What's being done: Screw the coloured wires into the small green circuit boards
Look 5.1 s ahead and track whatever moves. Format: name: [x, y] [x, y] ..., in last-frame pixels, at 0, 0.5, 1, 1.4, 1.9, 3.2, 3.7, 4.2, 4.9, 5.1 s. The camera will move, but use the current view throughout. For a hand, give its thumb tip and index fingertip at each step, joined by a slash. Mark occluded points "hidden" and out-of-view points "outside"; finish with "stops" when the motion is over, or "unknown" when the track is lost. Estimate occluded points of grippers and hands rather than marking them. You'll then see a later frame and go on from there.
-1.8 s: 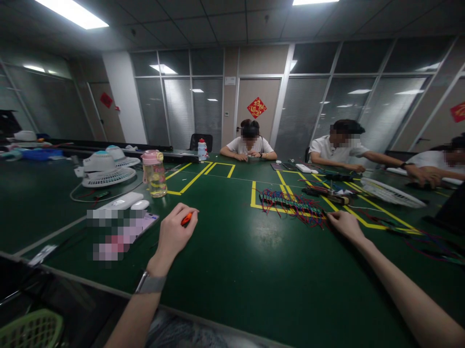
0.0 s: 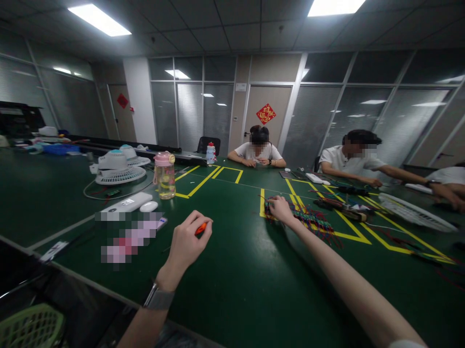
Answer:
orange and black screwdriver: [201, 228] [202, 229] [199, 214] [209, 214] [211, 216] [205, 218] [211, 219] [218, 221] stops
small green circuit board with coloured wires: [267, 206] [255, 206] [220, 229] [211, 257] stops
left hand: [210, 224]/[212, 224] [210, 224]/[213, 224] [201, 211]/[208, 203] [206, 195]/[211, 197] [211, 202]/[216, 205] [205, 201]/[209, 197] [213, 204]/[216, 200] [217, 206]/[226, 201] stops
right hand: [272, 206]/[268, 202] [260, 207]/[256, 207] [229, 231]/[223, 229] [220, 258]/[213, 254] stops

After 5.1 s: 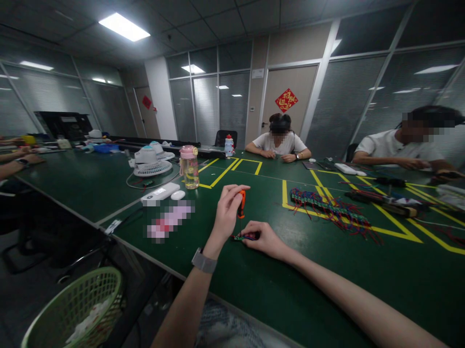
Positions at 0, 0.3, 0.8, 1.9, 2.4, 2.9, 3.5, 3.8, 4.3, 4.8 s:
left hand: [242, 194]/[249, 189] [244, 195]/[248, 190] [243, 194]/[248, 186] [239, 193]/[245, 184] [242, 195]/[242, 183] [241, 195]/[246, 189] [244, 196]/[245, 187] [239, 193]/[243, 180] [243, 195]/[245, 185] [244, 196]/[246, 189]

